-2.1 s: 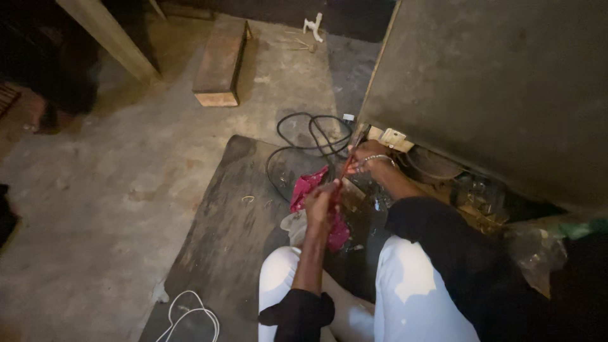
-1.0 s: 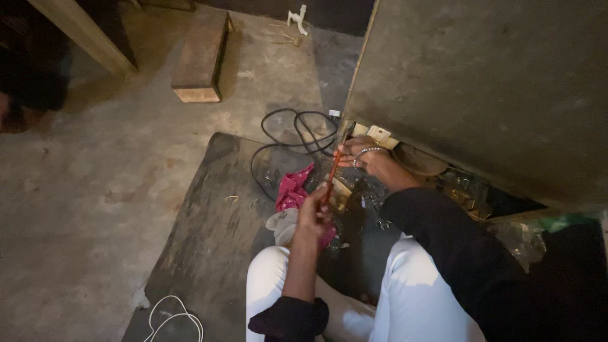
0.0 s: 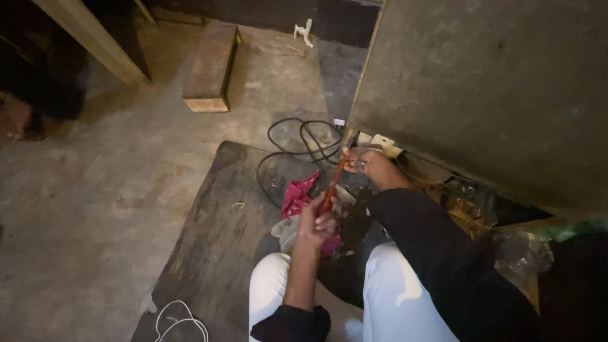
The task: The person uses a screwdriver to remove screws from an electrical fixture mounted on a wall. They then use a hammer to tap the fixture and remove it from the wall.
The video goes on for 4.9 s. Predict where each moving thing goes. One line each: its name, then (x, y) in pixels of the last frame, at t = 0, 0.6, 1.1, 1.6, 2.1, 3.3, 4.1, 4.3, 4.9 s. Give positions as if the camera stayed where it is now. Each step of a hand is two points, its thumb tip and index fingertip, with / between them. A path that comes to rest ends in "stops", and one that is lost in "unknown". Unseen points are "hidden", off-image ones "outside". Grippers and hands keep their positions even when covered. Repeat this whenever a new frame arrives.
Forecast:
left hand: (326, 196)/(334, 199) (335, 204)/(328, 190) (324, 193)/(326, 193) (330, 194)/(323, 185) (336, 195)/(327, 185) (343, 196)/(336, 196) (341, 194)/(331, 186) (341, 195)/(331, 188) (333, 189)/(339, 197)
right hand: (342, 147)/(342, 150) (341, 146)/(342, 147) (350, 173)/(343, 160) (371, 164)/(360, 147) (387, 160)/(381, 155) (373, 163)/(376, 155) (346, 165)/(365, 155) (352, 158)/(366, 156) (347, 150)/(349, 150)

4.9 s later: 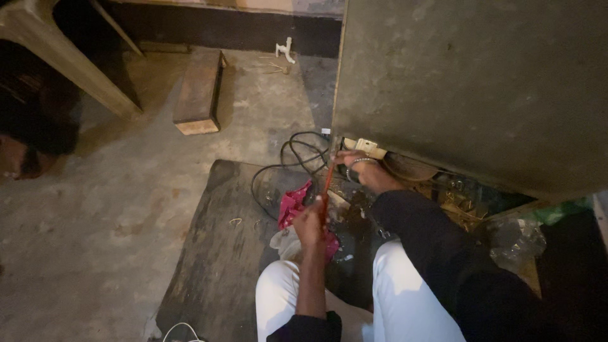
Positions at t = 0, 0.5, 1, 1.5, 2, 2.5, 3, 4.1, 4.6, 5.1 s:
left hand: (320, 197)/(327, 204) (320, 204)/(311, 194) (313, 200)/(324, 206) (322, 211)/(316, 198) (319, 202)/(326, 206) (320, 210)/(316, 196) (313, 203)/(321, 203) (318, 201)/(320, 199) (330, 207)/(323, 194) (328, 203)/(309, 193)

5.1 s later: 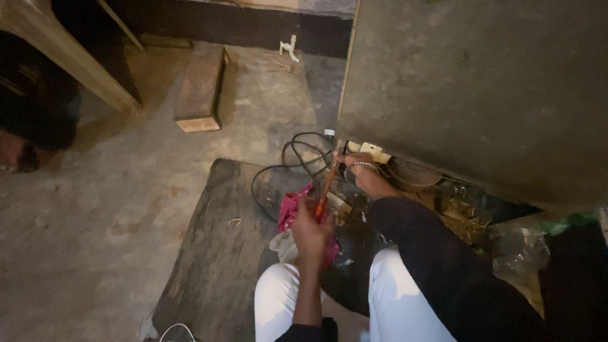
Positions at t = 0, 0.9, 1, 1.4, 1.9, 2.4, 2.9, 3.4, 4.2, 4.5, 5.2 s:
left hand: (334, 208)/(314, 197) (339, 214)/(317, 201) (328, 216)/(316, 204) (324, 206)/(321, 206) (336, 212)/(321, 198) (327, 207)/(329, 204) (334, 211)/(324, 201) (325, 203)/(330, 201) (323, 208)/(326, 206) (321, 212)/(314, 201) (334, 212)/(322, 201)

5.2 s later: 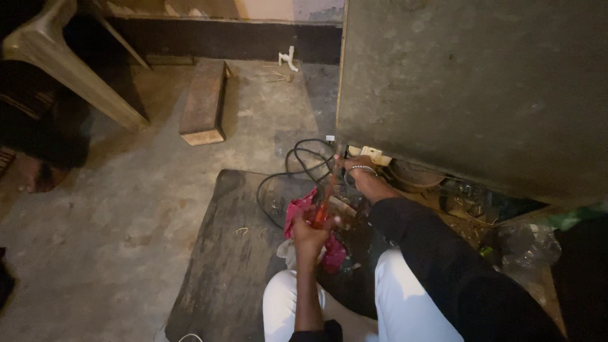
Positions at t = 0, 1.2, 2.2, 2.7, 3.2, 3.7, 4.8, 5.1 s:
left hand: (333, 217)/(321, 207) (329, 216)/(321, 205) (331, 217)/(325, 211) (320, 224)/(310, 204) (332, 212)/(323, 207) (333, 211)/(326, 206) (328, 210)/(339, 216) (324, 211)/(312, 207)

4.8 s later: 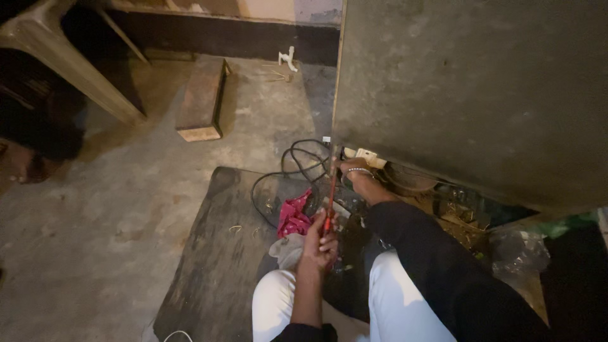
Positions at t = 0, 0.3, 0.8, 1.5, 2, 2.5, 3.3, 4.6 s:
red-handled screwdriver: (332, 201) (319, 198) (321, 203) (325, 198) (322, 202) (317, 201) (316, 202) (312, 203)
left hand: (322, 211)/(333, 217) (318, 213)/(306, 208) (317, 214)/(320, 216) (323, 214)/(321, 212) (328, 217)/(318, 215) (312, 214)/(317, 216) (317, 217)/(308, 213) (301, 215)/(307, 215)
right hand: (332, 159)/(342, 170) (331, 159)/(342, 168) (328, 161)/(341, 168) (330, 160)/(342, 167) (327, 162)/(341, 167) (330, 162)/(338, 168) (332, 160)/(335, 168) (341, 157)/(334, 155)

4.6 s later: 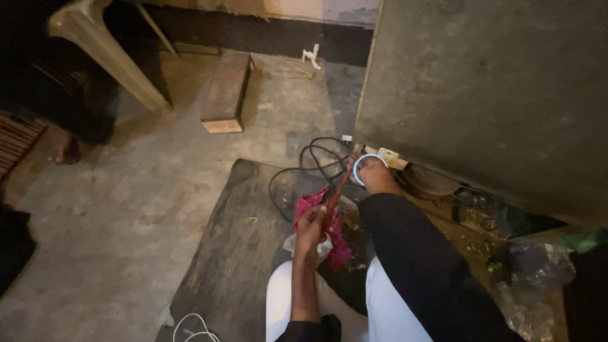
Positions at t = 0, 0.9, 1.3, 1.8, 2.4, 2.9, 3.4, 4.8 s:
red-handled screwdriver: (335, 198) (341, 197) (344, 192) (343, 188) (333, 189) (359, 209) (366, 208) (333, 207)
small metal screw: hidden hidden hidden hidden hidden (363, 174) (383, 175) (332, 174)
left hand: (323, 208)/(329, 209) (330, 205)/(339, 214) (331, 203)/(341, 215) (331, 200)/(341, 212) (334, 209)/(335, 203) (364, 227)/(365, 221) (358, 225)/(363, 223) (335, 213)/(338, 204)
right hand: (365, 155)/(358, 153) (360, 150)/(357, 154) (360, 152)/(355, 152) (361, 152)/(357, 151) (339, 147)/(339, 142) (371, 176)/(366, 168) (390, 176)/(383, 170) (335, 175)/(331, 172)

